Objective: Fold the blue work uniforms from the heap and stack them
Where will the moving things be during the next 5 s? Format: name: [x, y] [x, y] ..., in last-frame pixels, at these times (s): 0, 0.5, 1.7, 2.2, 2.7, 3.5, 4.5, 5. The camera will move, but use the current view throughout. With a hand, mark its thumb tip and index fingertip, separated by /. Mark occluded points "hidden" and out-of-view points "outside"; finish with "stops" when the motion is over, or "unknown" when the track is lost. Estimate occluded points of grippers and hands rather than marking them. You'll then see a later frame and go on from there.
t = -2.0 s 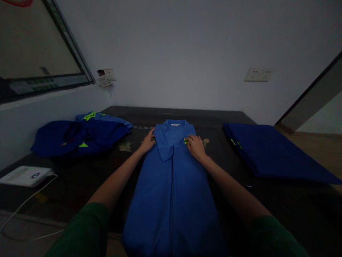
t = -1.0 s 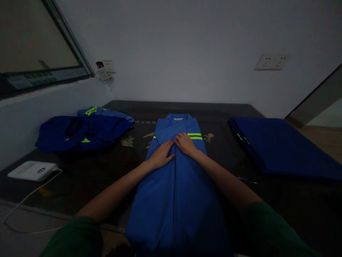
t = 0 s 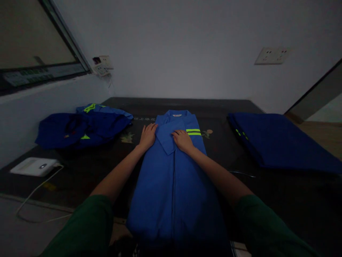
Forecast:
light blue work jacket: [174, 173] [174, 180] [176, 202] [182, 247] hidden [183, 166] [183, 169] [183, 173]
left hand: [154, 133]/[158, 127] [159, 190]/[164, 182] outside/[126, 237] outside unknown
right hand: [174, 137]/[171, 134] [183, 146]/[178, 144] outside outside unknown

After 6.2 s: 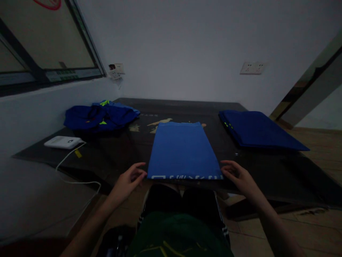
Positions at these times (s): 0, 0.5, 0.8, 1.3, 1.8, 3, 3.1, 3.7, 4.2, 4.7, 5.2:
light blue work jacket: [182, 149] [185, 148] [186, 149] [186, 144] [188, 144] [206, 114] [219, 102] [274, 102] [266, 116] [233, 97] [233, 97]
left hand: [144, 172]/[145, 163] [150, 170]/[150, 161] [149, 171]/[152, 162] [186, 175]/[189, 159] [165, 153]/[167, 149] [170, 126]/[169, 123] [178, 122]/[176, 118] [237, 98]/[232, 93] [234, 121]/[237, 118] [182, 115]/[184, 111] [109, 121]/[94, 115]
right hand: [223, 169]/[221, 163] [217, 168]/[216, 165] [217, 169]/[216, 165] [190, 175]/[188, 157] [206, 159]/[203, 154] [216, 144]/[213, 134] [224, 139]/[220, 130] [306, 112]/[298, 107] [295, 132]/[291, 130] [259, 131]/[254, 131] [201, 151]/[196, 148]

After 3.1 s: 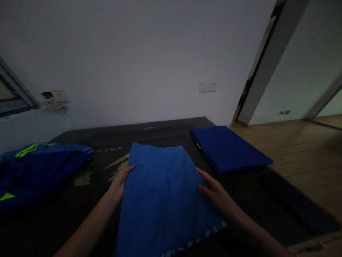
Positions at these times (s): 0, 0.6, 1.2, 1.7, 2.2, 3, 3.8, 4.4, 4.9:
light blue work jacket: [165, 196] [235, 137] [233, 146] [224, 147] stops
dark blue jacket with reflective stripe: [37, 178] [37, 178] [37, 178] [37, 178] [37, 178] [20, 180] [112, 160] [138, 191] [137, 182]
left hand: [139, 166]/[139, 158] [202, 120]/[197, 115] [206, 142]/[207, 137] [149, 147]/[151, 141] [25, 187]/outside outside [77, 98]/[96, 96] unknown
right hand: [198, 184]/[193, 167] [262, 129]/[253, 124] [258, 145]/[254, 142] [231, 157]/[226, 155] [177, 199]/[171, 195] [176, 199]/[170, 196] [177, 190]/[173, 179] [179, 194]/[174, 181] [178, 168]/[177, 160]

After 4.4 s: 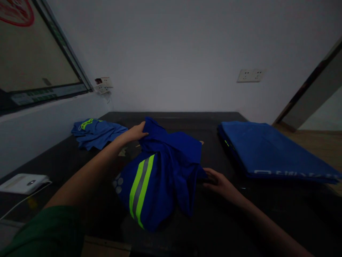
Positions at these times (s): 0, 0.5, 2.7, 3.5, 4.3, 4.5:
dark blue jacket with reflective stripe: [163, 171] [165, 163] [160, 183] [162, 178] [170, 176] [170, 177]
right hand: [203, 185]/[198, 171] [204, 160]/[203, 152] [198, 179]/[192, 181] [212, 145]/[214, 146] [198, 147]/[197, 149] [197, 152]/[196, 152]

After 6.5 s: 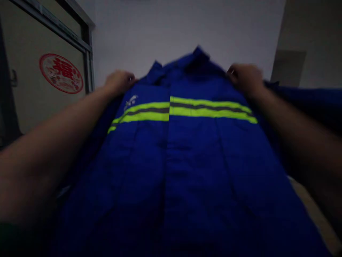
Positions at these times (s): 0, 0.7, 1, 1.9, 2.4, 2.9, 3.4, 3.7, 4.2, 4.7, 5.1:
dark blue jacket with reflective stripe: [174, 164] [175, 213] [173, 226] [172, 214] [172, 216] [172, 216] [172, 217] [170, 221] [171, 211] [171, 210] [170, 214]
left hand: [133, 79]/[130, 82] [157, 164]/[156, 158] [152, 166]/[153, 161] [170, 150]/[172, 151] [182, 156]/[181, 154] [184, 154]/[182, 156] [173, 147]/[173, 147] [151, 154]/[151, 154] [180, 146]/[179, 150] [183, 145]/[182, 149] [188, 158]/[183, 145]
right hand: [223, 81]/[222, 82] [195, 165]/[194, 159] [195, 165]/[192, 160] [186, 149]/[180, 151] [185, 151]/[182, 150] [191, 153]/[192, 156] [191, 151]/[189, 151] [189, 153]/[188, 154] [188, 148]/[188, 148] stops

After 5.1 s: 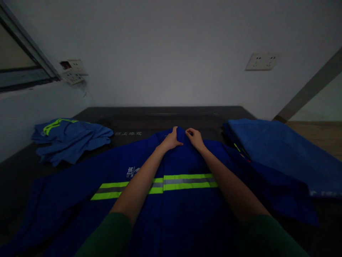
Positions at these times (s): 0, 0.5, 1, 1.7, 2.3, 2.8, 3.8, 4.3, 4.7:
left hand: [183, 145]/[178, 128] [153, 138]/[151, 137] [155, 137]/[152, 132] [159, 142]/[154, 134] [136, 149]/[135, 141] [131, 147]/[131, 141] [189, 141]/[188, 134] stops
right hand: [186, 132]/[184, 133] [175, 140]/[175, 133] [174, 140]/[174, 132] unknown

